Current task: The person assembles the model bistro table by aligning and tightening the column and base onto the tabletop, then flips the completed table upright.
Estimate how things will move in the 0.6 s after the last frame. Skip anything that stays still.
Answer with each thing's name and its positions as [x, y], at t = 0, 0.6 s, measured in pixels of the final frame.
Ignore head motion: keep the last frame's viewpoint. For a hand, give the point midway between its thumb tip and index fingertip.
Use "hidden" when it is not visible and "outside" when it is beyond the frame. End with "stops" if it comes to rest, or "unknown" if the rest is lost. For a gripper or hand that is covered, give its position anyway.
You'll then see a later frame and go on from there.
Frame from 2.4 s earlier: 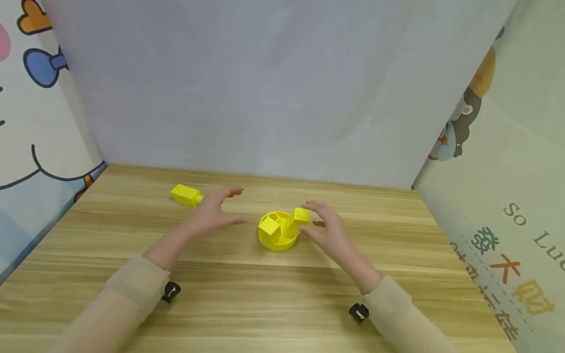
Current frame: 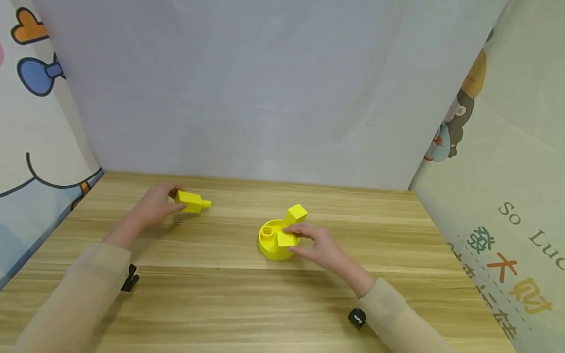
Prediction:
yellow square table leg: [192, 202] [209, 200]
left hand: [188, 197] [207, 193]

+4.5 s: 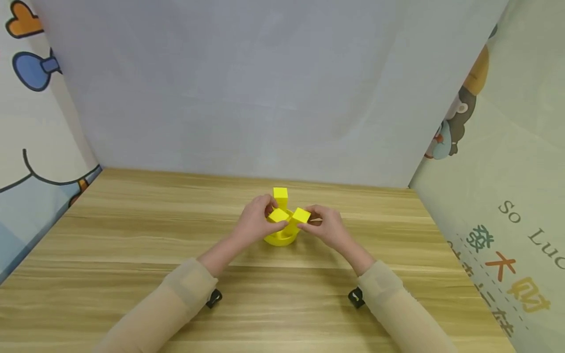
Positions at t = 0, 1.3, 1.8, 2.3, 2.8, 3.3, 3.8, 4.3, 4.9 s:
yellow square table leg: [278, 218] [267, 221] [266, 219] [269, 224] [268, 224] [268, 223] [267, 216] [270, 216] [272, 214]
left hand: [279, 215] [269, 213] [268, 215] [269, 218] [269, 213] [267, 215] [266, 208] stops

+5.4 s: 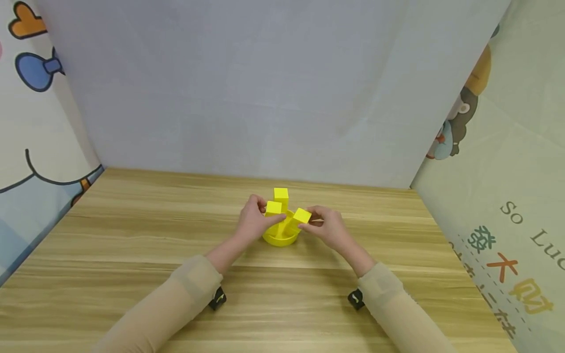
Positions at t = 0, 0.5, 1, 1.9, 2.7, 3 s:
left hand: [273, 208] [272, 210] [273, 212] [277, 214] [278, 218] [278, 219]

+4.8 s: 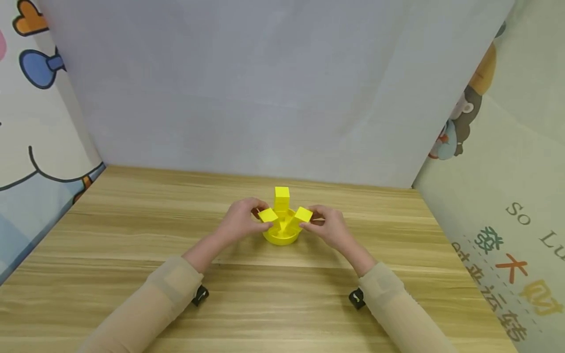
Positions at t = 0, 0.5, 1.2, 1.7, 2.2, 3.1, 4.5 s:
yellow square table leg: [299, 220] [299, 220] [299, 219] [295, 215] [299, 204] [310, 205] hidden
yellow square table leg: [268, 219] [269, 219] [272, 215] [267, 207] [267, 202] [280, 194] hidden
left hand: [268, 215] [268, 217] [269, 209] [267, 200] [268, 193] [269, 204] [264, 224]
right hand: [298, 215] [298, 214] [304, 220] [293, 233] [292, 227] [301, 222] [289, 221]

